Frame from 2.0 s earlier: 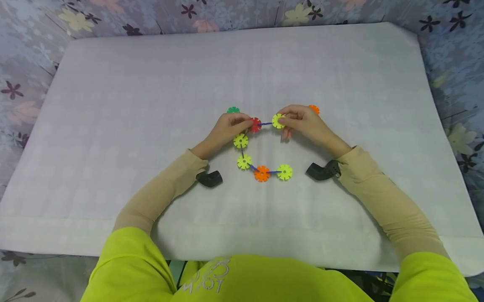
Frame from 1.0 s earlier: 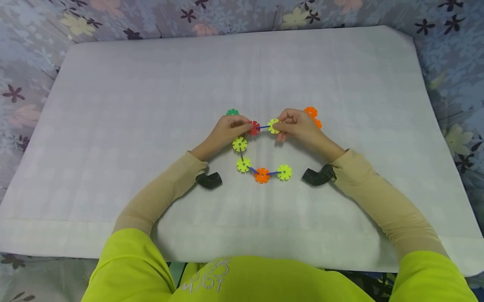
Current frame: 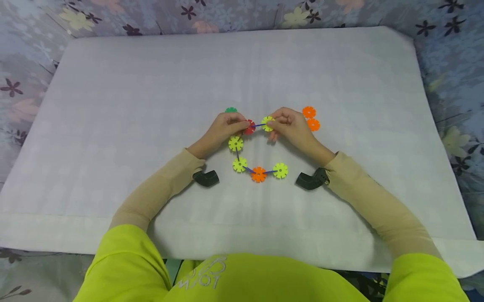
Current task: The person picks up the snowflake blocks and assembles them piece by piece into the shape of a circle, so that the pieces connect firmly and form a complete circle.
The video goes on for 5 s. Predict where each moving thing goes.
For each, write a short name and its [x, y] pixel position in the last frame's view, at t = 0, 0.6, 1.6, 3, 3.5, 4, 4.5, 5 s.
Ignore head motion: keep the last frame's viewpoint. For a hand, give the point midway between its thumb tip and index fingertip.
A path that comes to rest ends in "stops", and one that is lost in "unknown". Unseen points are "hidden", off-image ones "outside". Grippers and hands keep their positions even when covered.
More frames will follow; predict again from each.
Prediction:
multicolored snowflake block chain: [239, 157] [241, 160] [240, 161] [240, 164] [246, 160] [253, 158] stops
yellow snowflake block: [268, 124] [265, 124] [263, 124] [262, 125] [261, 118] [260, 114] [260, 120] [258, 119]
orange snowflake block: [309, 112] [309, 112] [277, 126] [273, 126] [271, 117] [270, 113] [271, 120] [268, 117]
orange snowflake block: [313, 124] [313, 124] [313, 124] [313, 124] [311, 122] [308, 121] [284, 119] [281, 119]
left hand: [256, 127] [267, 123] [265, 122] [265, 123] [263, 118] stops
right hand: [273, 124] [282, 114] [281, 128] [278, 130] [301, 121] [310, 121] [290, 119] [287, 120]

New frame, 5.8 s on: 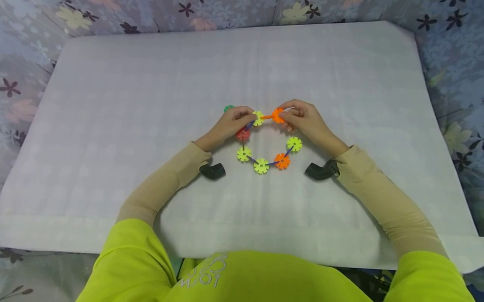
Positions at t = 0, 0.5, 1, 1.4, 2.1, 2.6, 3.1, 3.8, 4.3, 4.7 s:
multicolored snowflake block chain: [253, 160] [252, 162] [253, 161] [252, 161] [248, 176] [245, 185] [242, 173] [256, 172] stops
yellow snowflake block: [258, 118] [257, 120] [256, 117] [250, 118] [230, 143] [224, 154] [228, 138] [237, 138] stops
orange snowflake block: [268, 117] [267, 119] [264, 117] [259, 117] [237, 133] [229, 144] [235, 129] [241, 128] stops
orange snowflake block: [279, 116] [278, 118] [275, 116] [269, 116] [245, 127] [236, 137] [242, 123] [247, 120] [249, 123] [248, 124]
green snowflake block: [229, 109] [229, 109] [229, 109] [229, 109] [229, 109] [233, 111] [259, 117] [259, 117] [262, 121] [260, 123]
left hand: [262, 120] [263, 121] [261, 118] [254, 118] [248, 131] [238, 138] [247, 124] [252, 121] [254, 122] [254, 124]
right hand: [285, 114] [285, 118] [282, 115] [281, 117] [273, 119] [245, 123] [267, 123] [267, 119] [268, 124] [267, 127]

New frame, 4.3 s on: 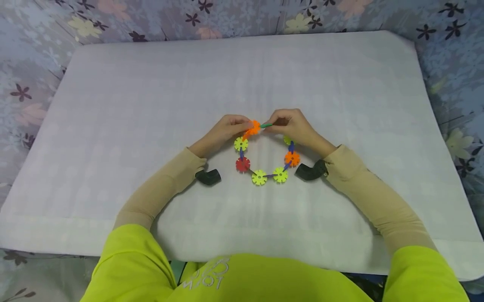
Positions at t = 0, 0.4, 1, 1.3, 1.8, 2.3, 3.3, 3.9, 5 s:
right hand: [272, 129] [272, 132] [279, 130] [293, 140] [286, 127] [285, 123] [284, 122] [284, 122] [283, 118]

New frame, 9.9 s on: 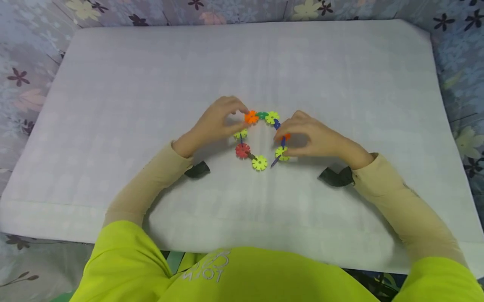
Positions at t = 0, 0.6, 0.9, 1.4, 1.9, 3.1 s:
multicolored snowflake block chain: [259, 163] [263, 159] [265, 156] [263, 152] [264, 148] [264, 155]
yellow snowflake block: [240, 134] [242, 126] [241, 126] hidden hidden [238, 125]
right hand: [286, 147] [280, 156] [281, 154] [282, 154] [281, 149] [278, 152]

